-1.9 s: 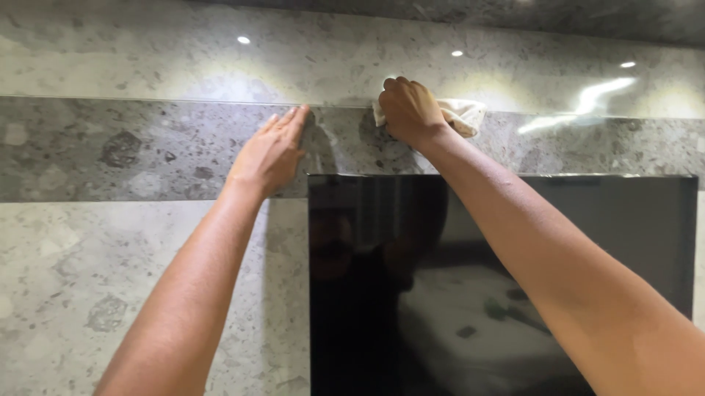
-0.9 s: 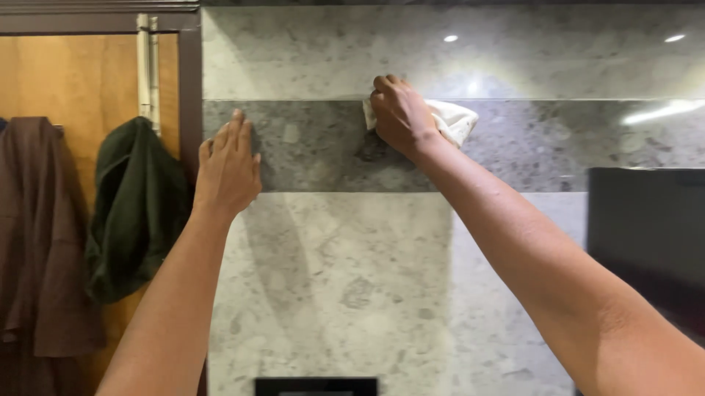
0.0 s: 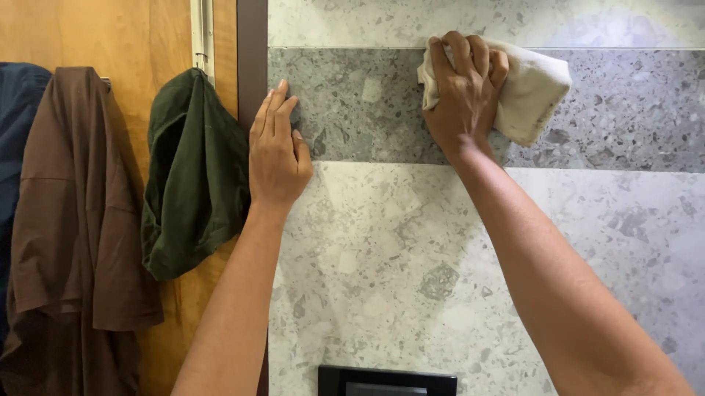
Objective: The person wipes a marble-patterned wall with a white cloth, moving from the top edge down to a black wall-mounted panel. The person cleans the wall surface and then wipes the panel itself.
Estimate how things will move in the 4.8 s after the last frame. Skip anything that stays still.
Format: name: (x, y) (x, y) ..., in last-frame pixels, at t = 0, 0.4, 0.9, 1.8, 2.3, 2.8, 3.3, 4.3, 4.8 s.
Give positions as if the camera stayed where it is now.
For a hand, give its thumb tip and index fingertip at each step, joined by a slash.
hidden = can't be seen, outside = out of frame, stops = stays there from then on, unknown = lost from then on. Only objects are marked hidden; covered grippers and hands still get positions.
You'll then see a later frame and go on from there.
white cleaning cloth: (507, 86) (505, 90) (505, 90) (425, 132) (341, 87) (329, 186) (328, 174) (356, 120) (391, 132)
left hand: (293, 135)/(293, 99) (291, 140)/(295, 100) (277, 141)/(274, 100) (272, 127)/(265, 97) (276, 126)/(263, 95) (277, 191)/(268, 150) (272, 196)/(262, 161) (272, 182)/(260, 138) (303, 158)/(301, 123)
right hand: (436, 82)/(437, 45) (433, 78)/(439, 41) (437, 87)/(440, 45) (367, 121)/(361, 96) (288, 85)/(275, 61) (273, 181)/(270, 162) (271, 170)/(270, 150) (297, 125)/(287, 107) (333, 138)/(323, 126)

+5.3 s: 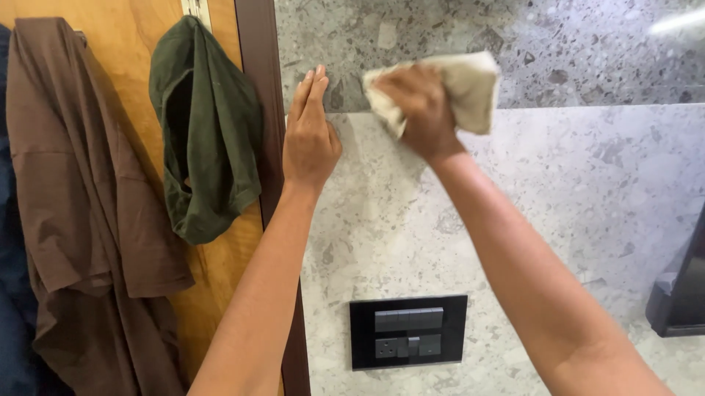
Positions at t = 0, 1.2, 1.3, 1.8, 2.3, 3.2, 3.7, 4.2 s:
white cleaning cloth: (445, 90) (540, 61) (534, 100) (564, 119) (591, 109) (626, 98) (656, 105) (644, 130)
left hand: (316, 114)/(322, 77) (401, 97)/(420, 59) (404, 98)/(417, 57) (414, 112)/(412, 59) (410, 112)/(413, 62) (466, 137)/(479, 100) (477, 140)/(491, 101) (506, 135)/(532, 100)
right hand: (377, 97)/(376, 86) (470, 64)/(469, 46) (462, 100)/(468, 78) (492, 104)/(497, 99) (533, 79)/(537, 77) (563, 66)/(566, 64) (613, 76)/(613, 58) (587, 105)/(598, 84)

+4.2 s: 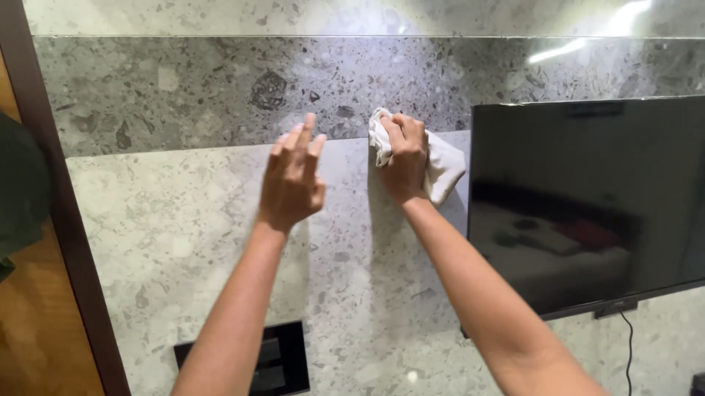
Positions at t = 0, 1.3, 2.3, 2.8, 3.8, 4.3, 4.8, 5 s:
white cleaning cloth: (425, 156) (429, 204) (429, 180) (424, 203) stops
left hand: (306, 166)/(315, 135) (333, 207)/(338, 170) (335, 223)/(338, 182) stops
right hand: (380, 136)/(382, 118) (397, 188)/(399, 166) (387, 161)/(390, 144) (380, 196)/(382, 173) stops

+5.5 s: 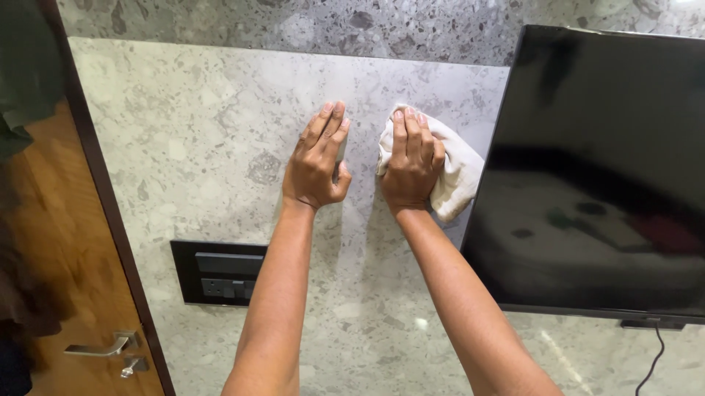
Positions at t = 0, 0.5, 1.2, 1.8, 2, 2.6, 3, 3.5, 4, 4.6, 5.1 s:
white cleaning cloth: (438, 161) (438, 162) (365, 152) (376, 126) (354, 156) (324, 172) (332, 171) (306, 158) (304, 147) (288, 125) (268, 103)
left hand: (337, 161)/(346, 119) (341, 165)/(346, 121) (245, 133)/(247, 88) (247, 140)/(241, 89) (247, 140)/(240, 88) (249, 142)/(241, 89) (230, 143)/(234, 99) (108, 121)/(76, 82) (124, 140)/(112, 97) (110, 133)/(100, 94) (105, 132)/(84, 91)
right hand: (398, 141)/(400, 111) (390, 143)/(399, 116) (329, 126)/(323, 110) (322, 88)/(327, 82) (317, 119)/(314, 107) (288, 145)/(281, 131) (295, 136)/(291, 128) (267, 134)/(255, 119) (260, 120)/(255, 111) (236, 97)/(233, 91) (211, 72)/(205, 67)

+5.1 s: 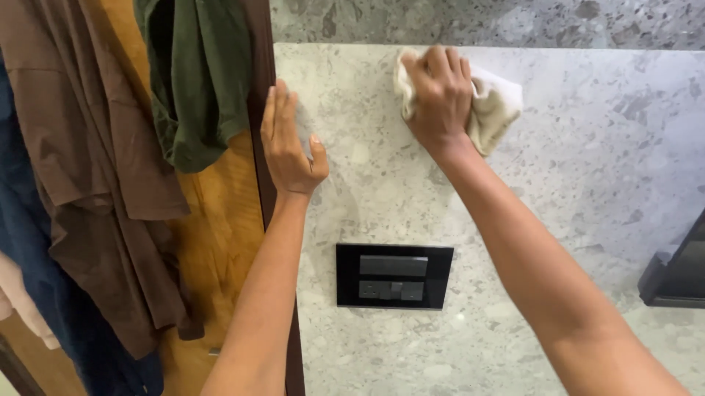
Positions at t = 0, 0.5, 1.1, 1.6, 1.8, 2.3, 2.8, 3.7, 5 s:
white cleaning cloth: (469, 99) (413, 92) (338, 105) (371, 147) (374, 154) (359, 148) (355, 191) (362, 209) (399, 230)
left hand: (314, 135)/(300, 95) (298, 132)/(275, 95) (286, 143)/(266, 96) (288, 141)/(270, 100) (286, 139)/(276, 100) (264, 152)/(278, 114) (280, 150)/(287, 117) (293, 166)/(289, 128) (306, 202)/(308, 165)
right hand: (408, 70)/(401, 66) (359, 72)/(348, 61) (281, 102)/(273, 91) (318, 145)/(306, 126) (324, 160)/(311, 138) (307, 144)/(297, 135) (305, 174)/(300, 162) (308, 186)/(317, 177) (347, 218)/(350, 203)

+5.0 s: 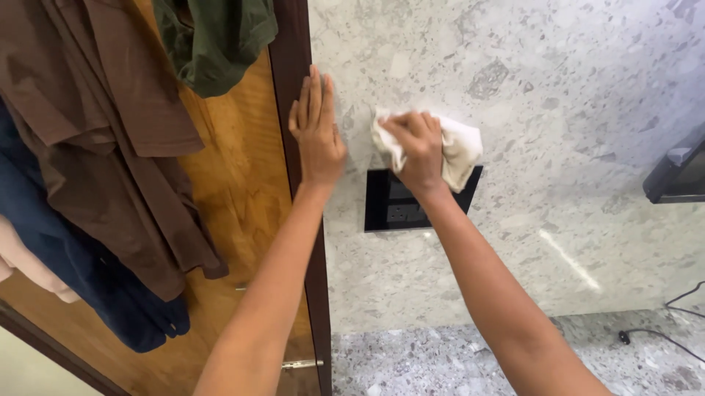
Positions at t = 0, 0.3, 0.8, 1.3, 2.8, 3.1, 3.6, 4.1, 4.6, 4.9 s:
white cleaning cloth: (436, 145) (431, 163) (430, 167) (417, 165) (507, 173) (490, 183) (507, 147) (470, 151) (473, 155) (530, 106)
left hand: (327, 124)/(331, 79) (330, 128)/(333, 94) (323, 136)/(334, 102) (315, 148)/(335, 108) (366, 145)/(385, 109) (394, 149)/(401, 109) (429, 112)/(434, 91) (382, 126)/(396, 97) (378, 133)/(396, 108) (382, 143)/(403, 113)
right hand: (378, 137)/(382, 120) (387, 166)/(377, 152) (383, 165)/(374, 158) (363, 171)/(358, 159) (457, 175)/(452, 160) (444, 183)/(440, 164) (468, 143)/(461, 122) (434, 151)/(423, 129) (429, 143)/(420, 130) (481, 80)/(485, 67)

